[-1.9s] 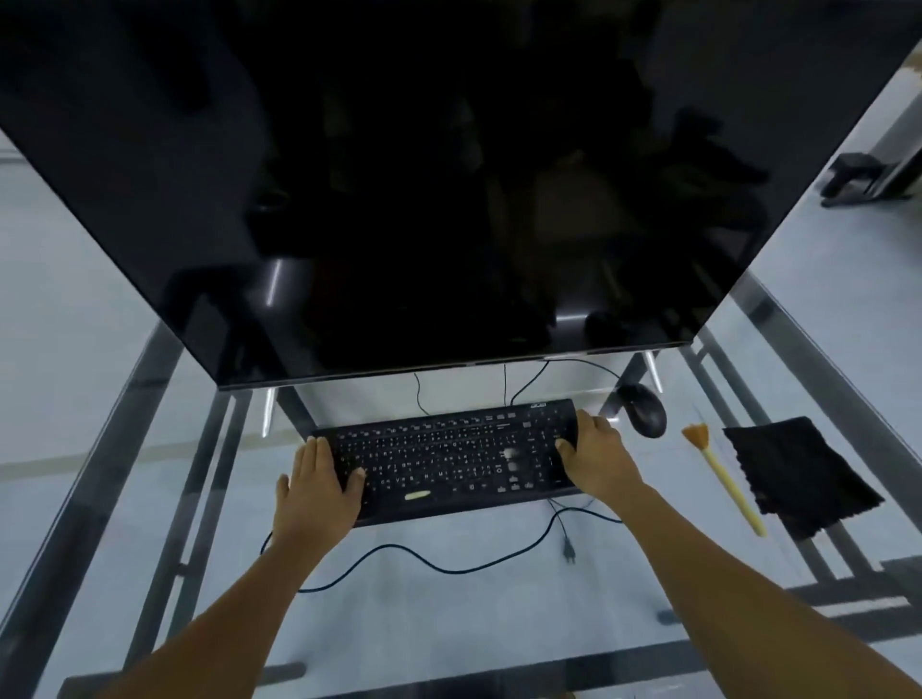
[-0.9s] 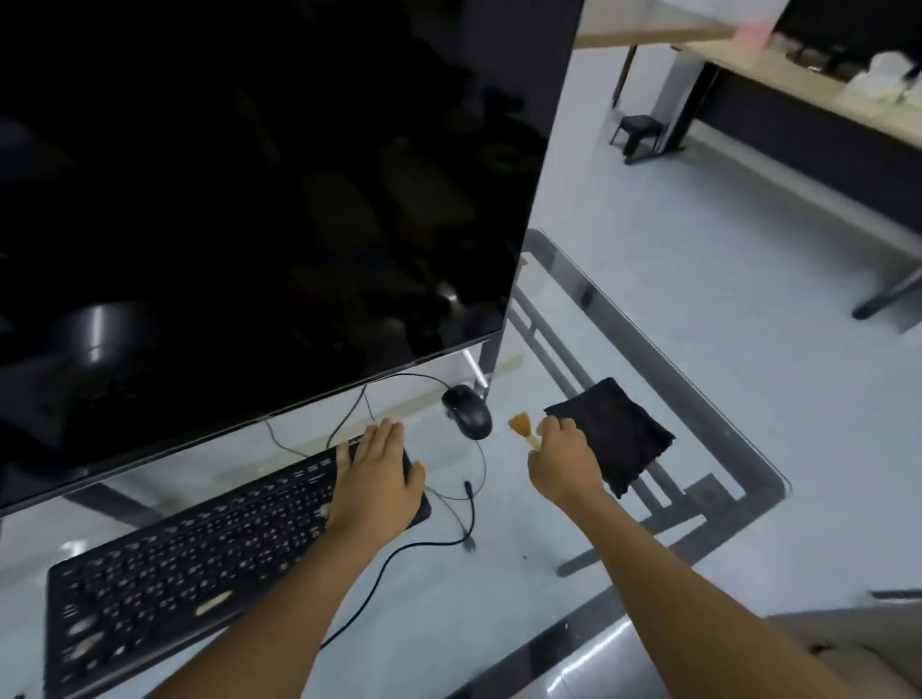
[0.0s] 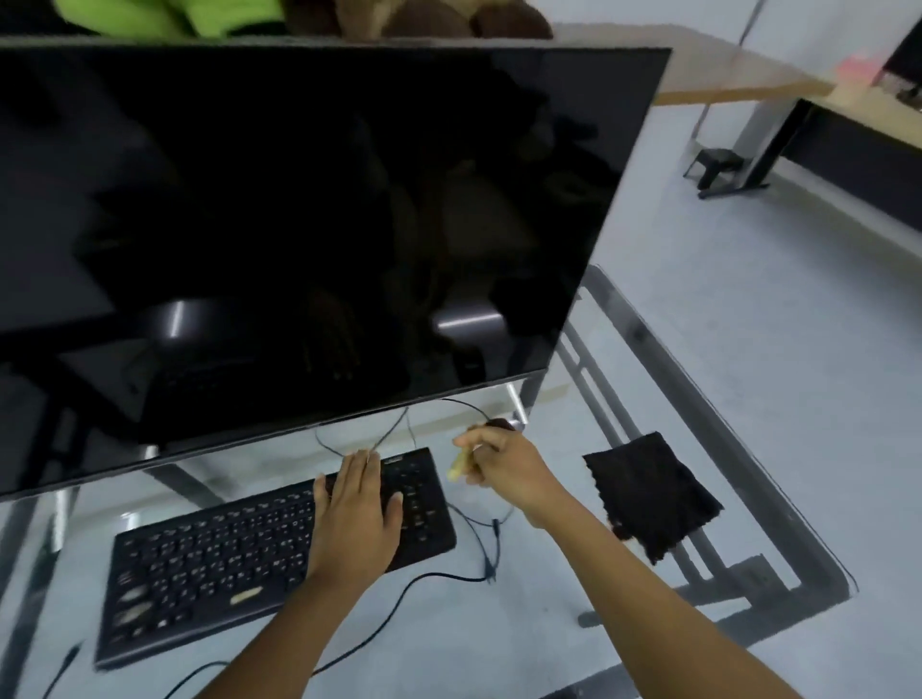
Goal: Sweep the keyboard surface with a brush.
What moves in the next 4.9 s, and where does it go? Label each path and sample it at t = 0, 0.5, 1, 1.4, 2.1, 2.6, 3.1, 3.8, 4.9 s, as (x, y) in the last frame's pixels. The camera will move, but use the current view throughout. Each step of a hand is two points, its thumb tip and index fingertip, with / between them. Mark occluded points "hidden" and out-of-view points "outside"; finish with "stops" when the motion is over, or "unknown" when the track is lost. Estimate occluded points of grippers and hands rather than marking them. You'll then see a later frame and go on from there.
small yellow-handled brush: (464, 460) (215, 483) (160, 530) (147, 497) (88, 506) (151, 536) (89, 631) (193, 528) (79, 523)
left hand: (395, 489)/(374, 456) (110, 596)/(60, 563) (134, 628)/(78, 566) (153, 635)/(92, 566) (144, 639)/(89, 568) (150, 641)/(94, 568) (153, 650)/(87, 581) (150, 651)/(84, 577) (135, 652)/(85, 580)
right hand: (482, 453)/(457, 455) (237, 479)/(232, 474) (192, 513)/(187, 514) (176, 489)/(177, 488) (135, 493)/(122, 492) (188, 521)/(183, 520) (130, 610)/(122, 610) (229, 508)/(226, 512) (114, 508)/(114, 511)

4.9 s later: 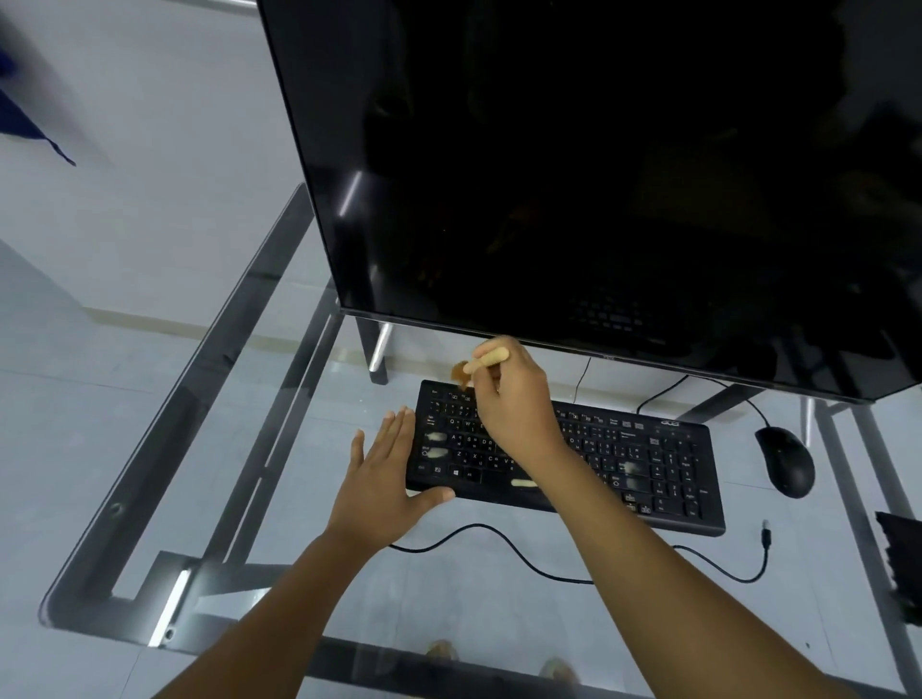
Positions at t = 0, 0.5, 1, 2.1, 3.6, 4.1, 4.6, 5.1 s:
small yellow-handled brush: (478, 365) (523, 367) (545, 370) (592, 441) (673, 429) (724, 448) (737, 494) (728, 463)
left hand: (455, 487)/(410, 407) (469, 478)/(416, 402) (475, 480)/(424, 401) (549, 517)/(513, 425) (623, 505)/(583, 411) (653, 529)/(620, 427) (652, 526)/(617, 431) (653, 517)/(618, 430)
right hand: (478, 362)/(474, 364) (522, 367)/(519, 370) (543, 366)/(538, 368) (604, 418)/(598, 423) (695, 417)/(685, 419) (740, 436)/(728, 446) (759, 471)/(752, 480) (752, 448)/(743, 454)

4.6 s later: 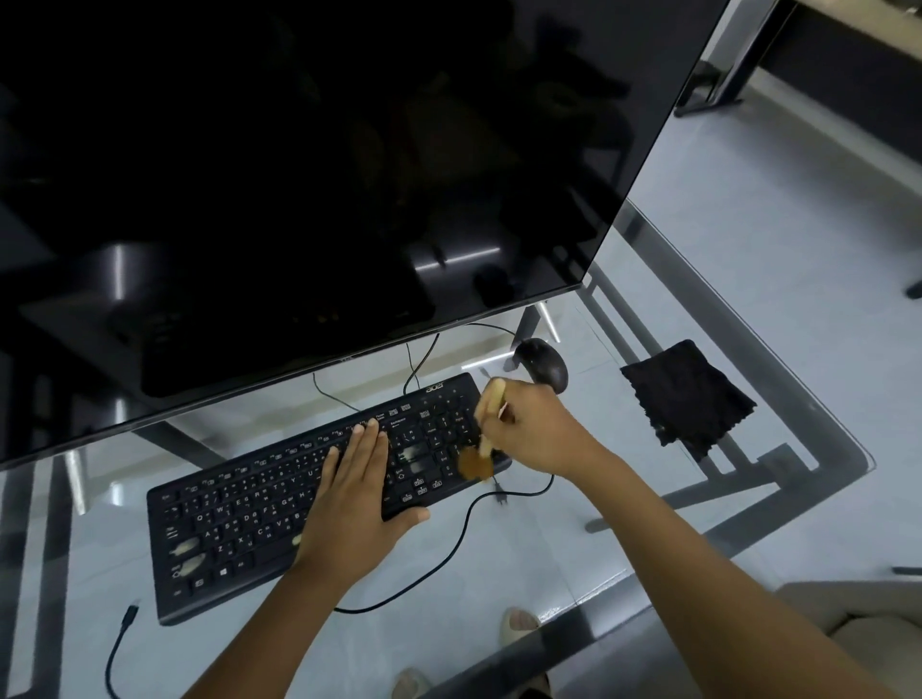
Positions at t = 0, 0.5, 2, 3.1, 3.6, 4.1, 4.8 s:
small yellow-handled brush: (487, 432) (469, 409) (488, 431) (460, 364) (402, 379) (352, 421) (281, 432)
left hand: (431, 505)/(381, 427) (426, 498)/(381, 425) (420, 491)/(376, 421) (422, 494)/(377, 423) (379, 514)/(317, 448) (328, 550)/(274, 495) (245, 563)/(159, 516)
right hand: (494, 402)/(493, 413) (480, 386)/(477, 395) (489, 407)/(489, 420) (463, 361)/(458, 365) (406, 377)/(398, 383) (353, 409)/(349, 420) (275, 427)/(272, 436)

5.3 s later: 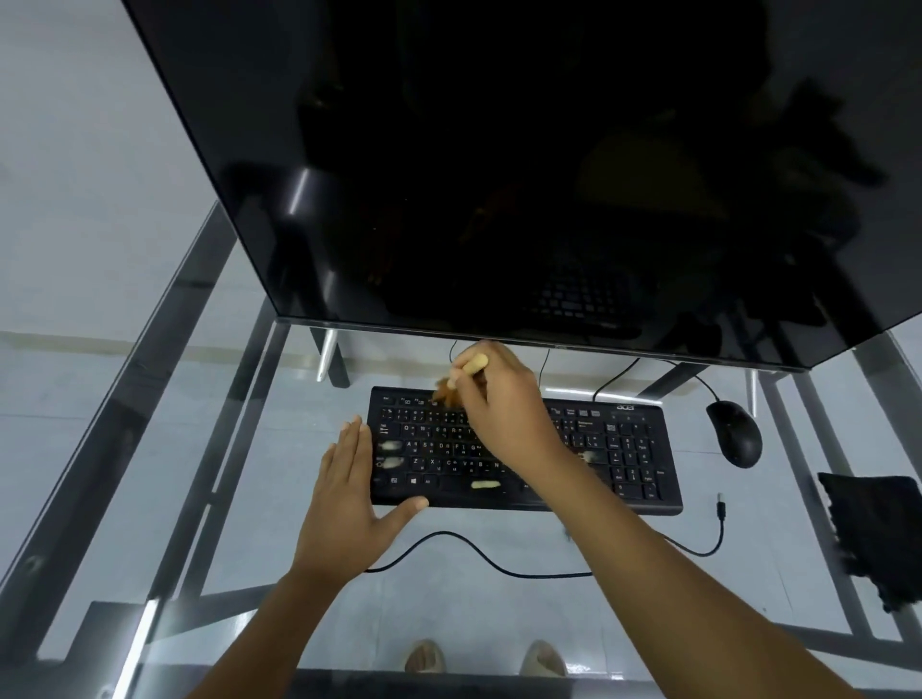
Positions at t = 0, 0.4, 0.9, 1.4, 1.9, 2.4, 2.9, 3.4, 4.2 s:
small yellow-handled brush: (460, 378) (423, 379) (407, 375) (467, 394) (483, 424) (483, 380) (463, 367) (534, 391) (559, 439)
left hand: (426, 496)/(369, 422) (420, 492)/(365, 423) (423, 491)/(360, 418) (421, 492)/(362, 416) (427, 497)/(361, 414) (426, 493)/(370, 415) (429, 495)/(374, 418) (497, 504)/(469, 433) (495, 503)/(468, 432)
right hand: (454, 370)/(457, 377) (427, 363)/(420, 366) (412, 363)/(407, 370) (472, 386)/(464, 390) (487, 416)/(481, 419) (484, 376)/(479, 379) (464, 366)/(460, 367) (541, 392)/(533, 392) (573, 425)/(565, 429)

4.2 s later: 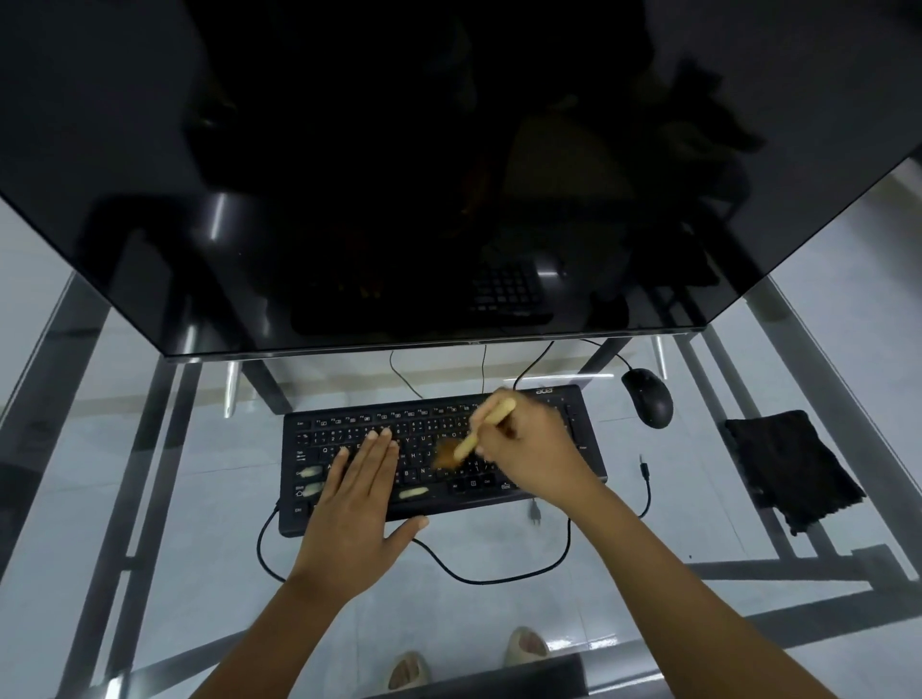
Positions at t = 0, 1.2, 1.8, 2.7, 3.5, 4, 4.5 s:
small yellow-handled brush: (474, 437) (578, 374) (593, 420) (574, 382) (465, 393) (405, 401) (390, 419)
left hand: (426, 511)/(392, 444) (499, 475)/(465, 405) (512, 484)/(476, 413) (499, 489)/(464, 413) (396, 501)/(330, 436) (357, 521)/(280, 459) (350, 520)/(275, 460)
right hand: (486, 420)/(478, 426) (585, 374)/(575, 377) (608, 403)/(601, 407) (582, 379)/(575, 384) (463, 387)/(460, 395) (405, 388)/(400, 393) (386, 399)/(396, 412)

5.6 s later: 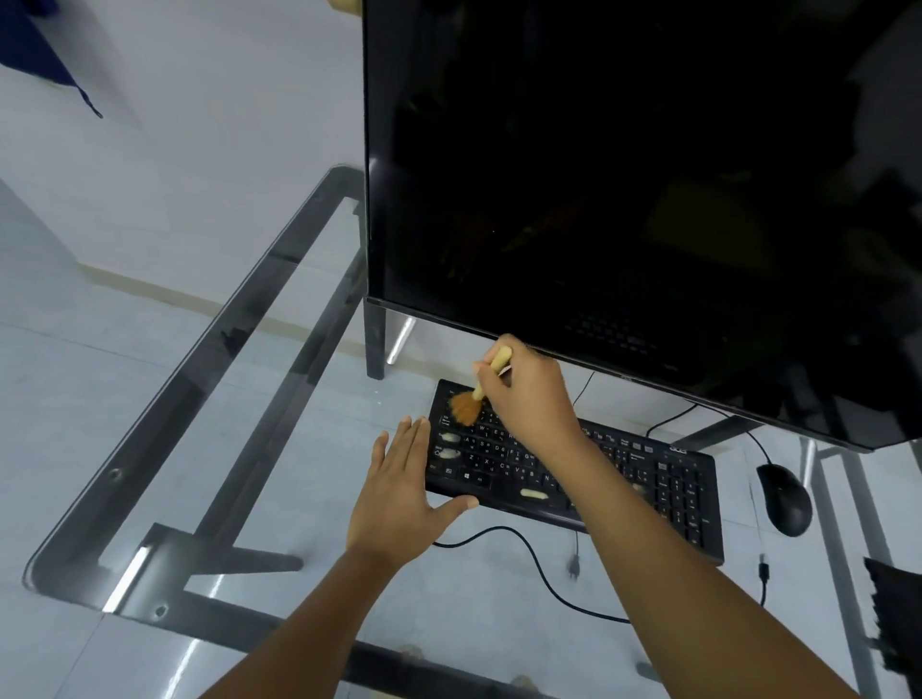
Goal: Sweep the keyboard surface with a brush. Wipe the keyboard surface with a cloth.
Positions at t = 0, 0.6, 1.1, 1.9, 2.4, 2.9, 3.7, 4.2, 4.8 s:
small yellow-handled brush: (483, 385) (504, 365) (549, 396) (619, 423) (635, 448) (786, 496) (903, 617) stops
black cleaning cloth: (899, 617) (899, 617) (899, 617) (899, 617) (899, 617) (899, 617) (885, 629) (908, 637) (678, 515)
left hand: (480, 493)/(425, 416) (480, 491)/(424, 415) (480, 492)/(425, 415) (563, 471)/(518, 401) (578, 467)/(540, 424) (743, 473)/(705, 435) outside/(914, 534) outside (684, 474)/(672, 459)
right hand: (479, 360)/(489, 371) (501, 352)/(503, 361) (547, 381)/(544, 388) (617, 403)/(620, 412) (634, 442)/(644, 446) (810, 531)/(797, 525) outside outside (753, 500)/(751, 479)

